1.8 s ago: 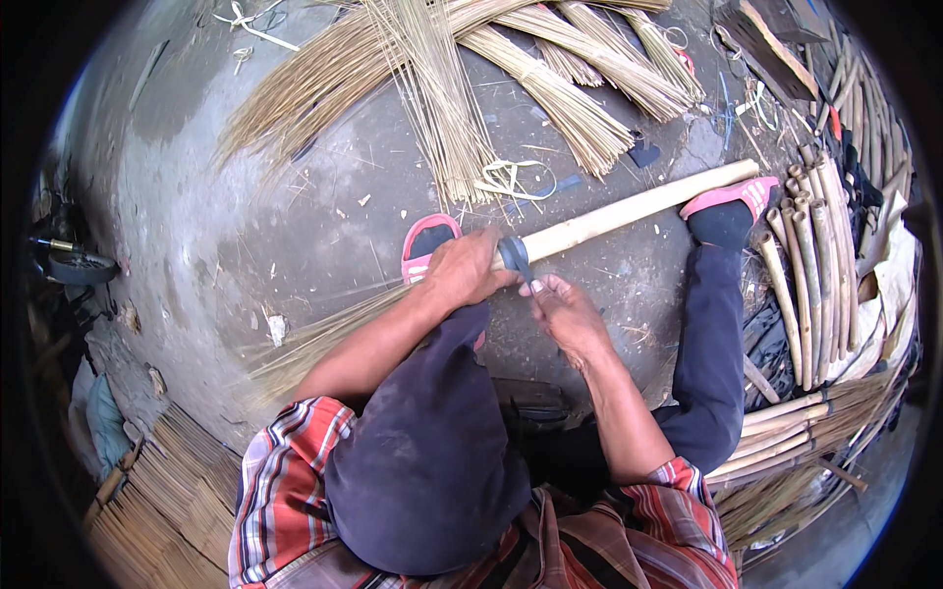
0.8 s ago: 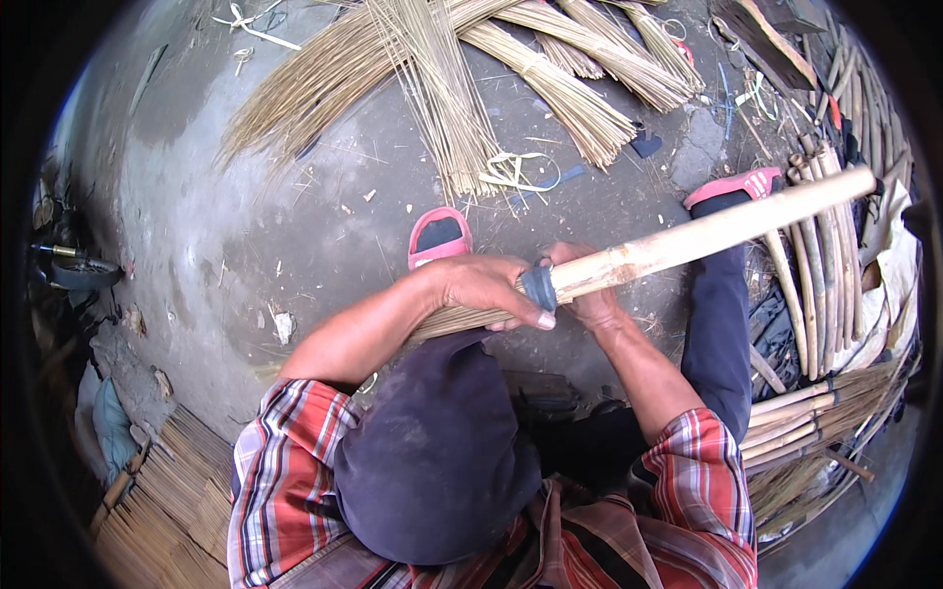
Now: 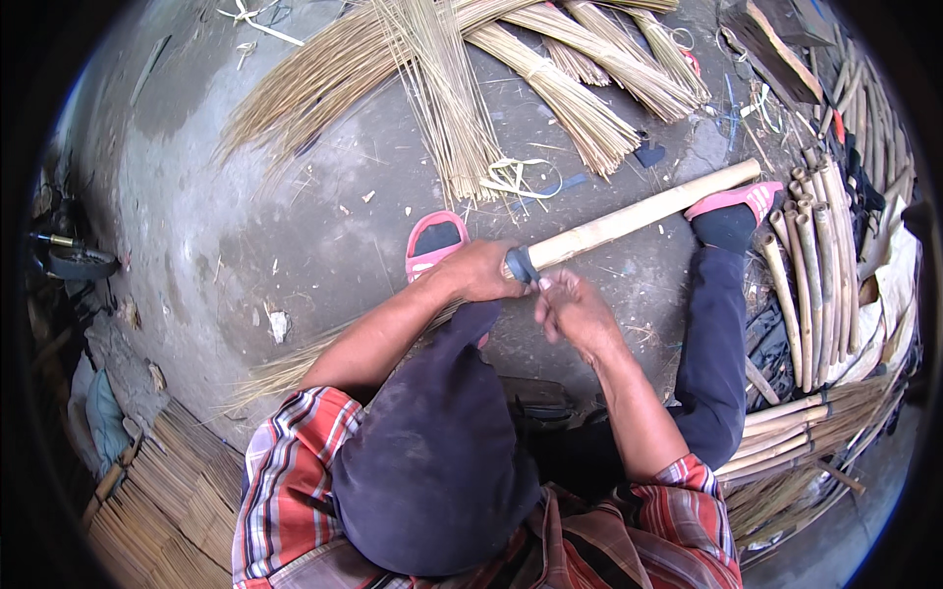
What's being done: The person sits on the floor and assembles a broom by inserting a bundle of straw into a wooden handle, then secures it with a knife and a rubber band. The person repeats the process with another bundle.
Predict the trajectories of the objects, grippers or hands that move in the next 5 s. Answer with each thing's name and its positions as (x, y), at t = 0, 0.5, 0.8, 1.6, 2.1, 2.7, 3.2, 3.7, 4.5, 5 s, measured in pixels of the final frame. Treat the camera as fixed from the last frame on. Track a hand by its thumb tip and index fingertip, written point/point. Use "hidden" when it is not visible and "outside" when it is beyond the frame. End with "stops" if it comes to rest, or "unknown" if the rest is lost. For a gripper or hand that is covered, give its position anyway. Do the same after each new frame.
straw broom with pale wooden handle: (597, 233) (591, 226) (592, 225) (600, 235) (627, 213) (605, 224) (592, 220) (593, 224) (566, 185) (670, 247)
dark rubber strip: (523, 268) (518, 255) (527, 266) (527, 274) (513, 251) (524, 259) (506, 247) (507, 250) (431, 195) (366, 46)
left hand: (524, 285)/(515, 254) (519, 270)/(496, 250) (520, 266)/(493, 251) (534, 251)/(533, 283) (528, 276)/(515, 246) (531, 272)/(516, 251) (527, 266)/(506, 255) (531, 272)/(513, 260) (488, 235)/(473, 202) (600, 283)/(742, 215)
right hand: (543, 274)/(533, 288) (538, 272)/(532, 293) (558, 303)/(558, 337) (537, 273)/(533, 271) (547, 251)/(539, 223) (551, 272)/(552, 272) (526, 283)/(538, 283) (534, 278)/(549, 276) (690, 280)/(704, 271) (755, 404)/(797, 404)

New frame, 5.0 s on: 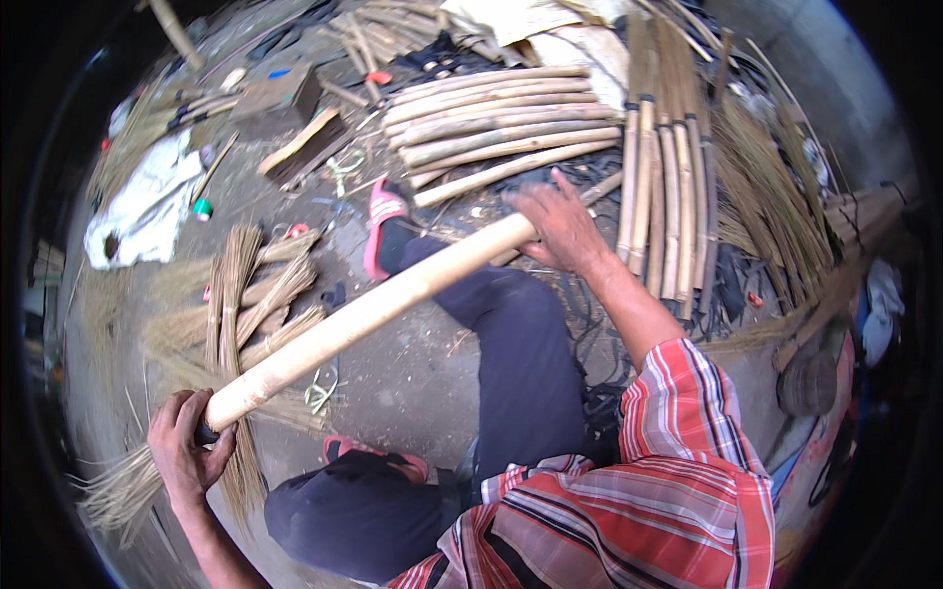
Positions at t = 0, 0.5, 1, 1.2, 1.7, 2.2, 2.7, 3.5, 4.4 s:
straw broom with pale wooden handle: (332, 336) (552, 155) (674, 170) (649, 166) stops
dark rubber strip: (205, 427) (521, 88) (666, 107) (650, 102) (650, 102) (650, 102) (650, 102) hidden hidden
greyish wooden handle: (597, 191) (597, 191) (597, 191) (597, 191) (549, 226) (558, 234) (359, 223) (319, 360) (288, 392)
left hand: (223, 422)/(201, 388) (314, 342)/(310, 282) (314, 356)/(303, 311) (316, 359)/(305, 313) (296, 390)/(280, 347) (295, 415)/(280, 376) (248, 389)/(205, 334) (372, 439)/(357, 430) (341, 431)/(337, 426)
right hand: (522, 245)/(512, 197) (587, 335)/(601, 337) (675, 234)/(684, 241) (643, 250)/(642, 252) (519, 245)/(526, 267) (523, 240)/(522, 250) (502, 243)/(503, 222) (299, 377)/(303, 354) (280, 398)/(288, 386)

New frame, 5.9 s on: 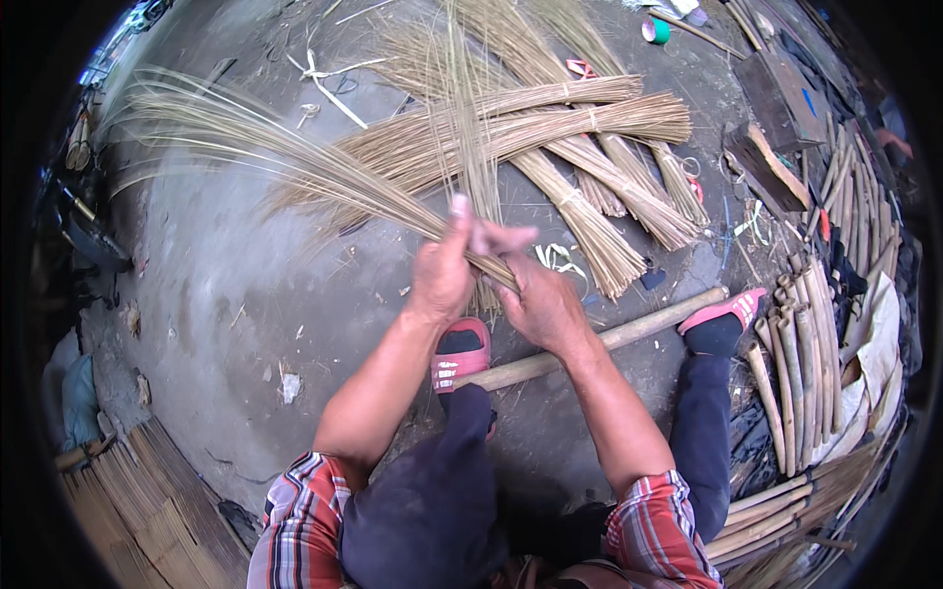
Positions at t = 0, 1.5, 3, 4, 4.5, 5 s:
greyish wooden handle: (604, 342) (590, 348) (620, 281) (645, 307) stops
small bunch of straw: (354, 184) (606, 207) (365, 265) (480, 393) (487, 398) (538, 370)
left hand: (448, 204)/(477, 237) (471, 393)/(461, 367) (499, 266)/(479, 231) (532, 380)/(522, 374) (534, 391)/(526, 389) (536, 389)/(526, 368)
right hand: (496, 281)/(507, 251) (581, 286)/(583, 291) (501, 268)/(500, 247) (546, 348)/(536, 349) (549, 336)/(542, 337) (543, 339)/(543, 340)

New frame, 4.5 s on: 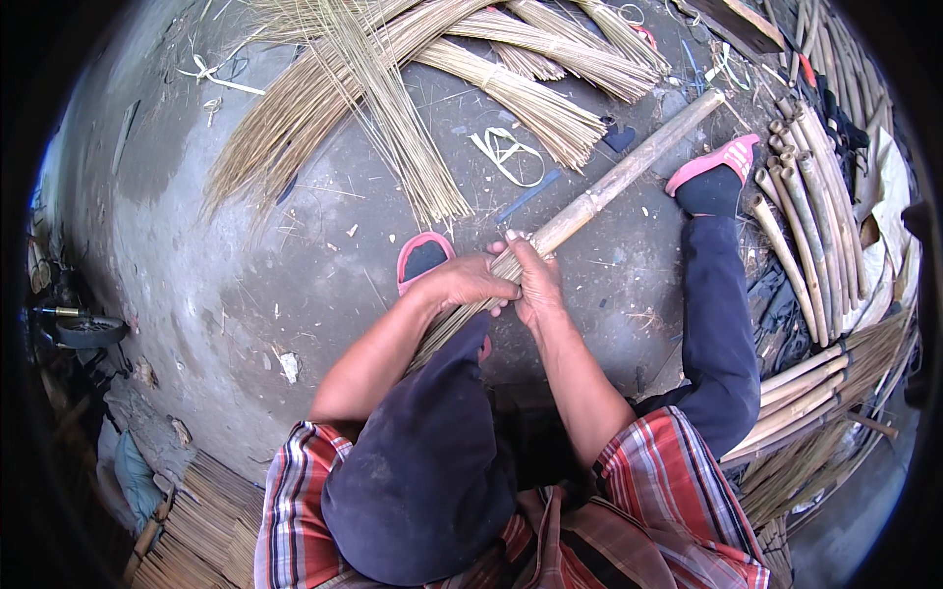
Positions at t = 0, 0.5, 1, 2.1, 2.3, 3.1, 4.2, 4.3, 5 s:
greyish wooden handle: (611, 183) (616, 177) (613, 177) (612, 178) (611, 176) (612, 177) (617, 177) (615, 176) (613, 160)
small bunch of straw: (457, 318) (507, 272) (514, 259) (512, 263) (510, 264) (510, 267) (439, 337) (438, 337) (490, 254)
left hand: (516, 295)/(509, 294) (519, 292)/(505, 271) (515, 291)/(499, 282) (518, 294)/(497, 279) (516, 291)/(498, 274) (521, 294)/(510, 291) (523, 303)/(515, 293) (523, 304)/(516, 293) (488, 277)/(470, 268)
right hand: (514, 229)/(511, 232) (510, 234)/(512, 235) (554, 235)/(560, 235) (567, 243)/(539, 244) (550, 253)/(518, 255) (533, 249)/(505, 249) (514, 265)/(513, 258) (514, 265)/(513, 259) (537, 265)/(508, 238)

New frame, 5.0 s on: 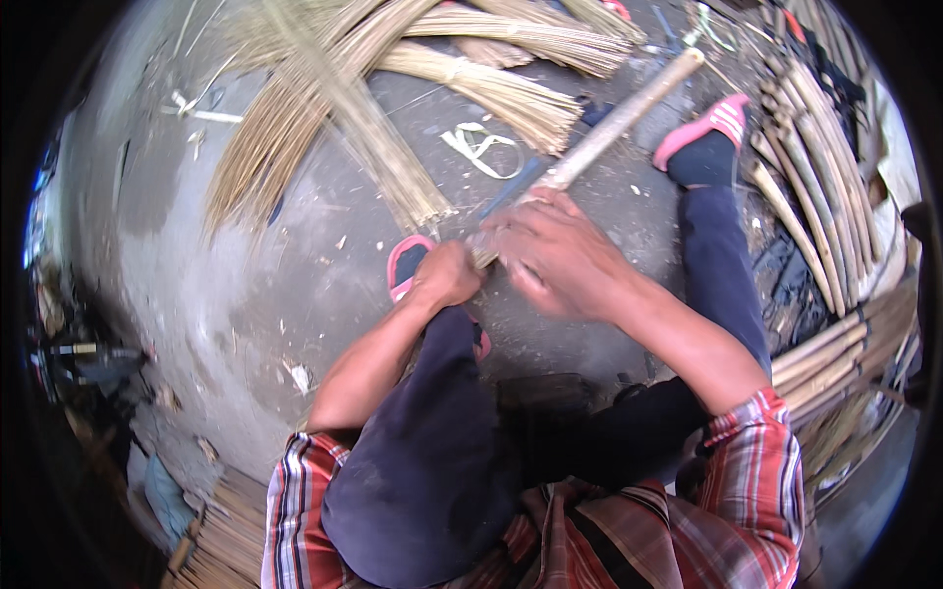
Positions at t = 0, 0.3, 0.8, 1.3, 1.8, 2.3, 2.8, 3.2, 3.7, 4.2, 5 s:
greyish wooden handle: (597, 140) (571, 142) (560, 127) (564, 120) (571, 121) (595, 130) (584, 153) (596, 143) (619, 152) (658, 178) (611, 150)
small bunch of straw: (480, 250) (459, 247) (440, 242) (438, 241) (445, 237) (465, 241) (356, 357) (360, 353) (322, 391) (428, 352) (352, 374)
long dark rubber strip: hidden (804, 285) (804, 285) (772, 277) (859, 323) (714, 228) (564, 240) (571, 240) (488, 292) (480, 309) (434, 286)
left hand: (480, 274)/(462, 266) (469, 264)/(449, 258) (456, 258)/(434, 251) (457, 260)/(434, 260) (457, 256)/(430, 252) (474, 261)/(449, 251) (469, 258)/(459, 245) (475, 257)/(464, 246) (491, 282)/(487, 266) (523, 338)/(521, 331) (491, 270)/(484, 251)
right hand: (511, 261)/(477, 238) outside (767, 268)/(764, 275) (720, 280)/(720, 291) (767, 279)/(767, 279) (566, 230)/(570, 215) (489, 236)/(491, 256) (476, 233)/(492, 250) (533, 302)/(536, 311) (518, 281)/(512, 263) (507, 256)/(500, 273)

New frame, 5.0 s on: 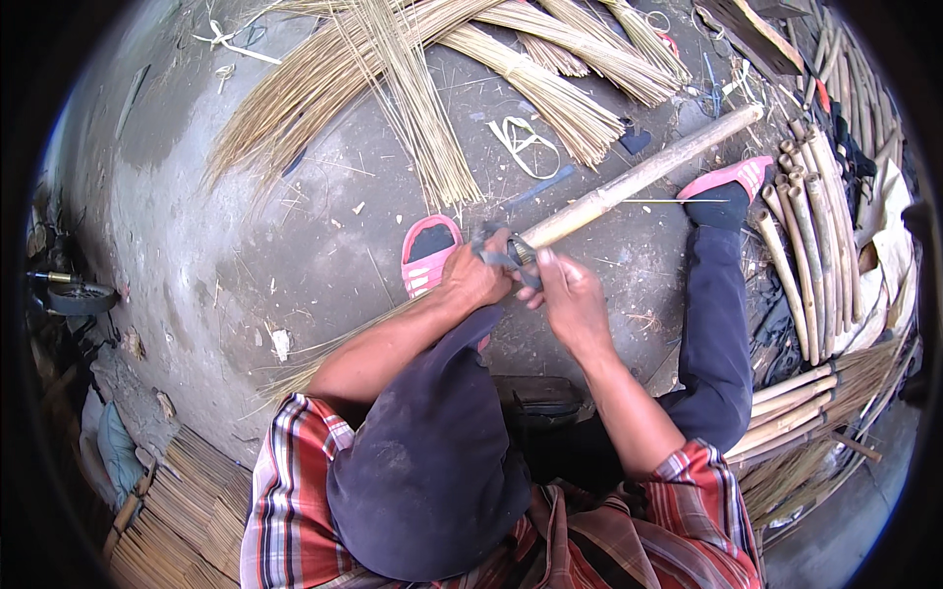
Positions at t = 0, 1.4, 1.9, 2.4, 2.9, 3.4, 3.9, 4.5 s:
greyish wooden handle: (642, 174) (651, 174) (644, 180) (645, 170) (721, 223) (659, 189) (655, 185) (649, 146)
small bunch of straw: (346, 346) (332, 341) (359, 334) (339, 339) (442, 330) (316, 352) (342, 336) hidden
long dark rubber strip: (513, 259) (504, 233) (525, 250) (506, 296) (547, 289) (525, 245) (524, 259) (528, 273)
left hand: (507, 264)/(503, 245) (519, 269)/(500, 258) (505, 268)/(502, 234) (515, 264)/(498, 242) (543, 325)/(533, 309) (532, 277)/(516, 256) (523, 267)/(508, 248) (518, 258)/(500, 244)
right hand: (538, 251)/(524, 267) (546, 224)/(555, 240) (539, 236)/(523, 260) (518, 333)/(522, 344) (577, 292)/(576, 292) (557, 253)/(557, 260) (537, 251)/(529, 273) (557, 332)/(554, 342)

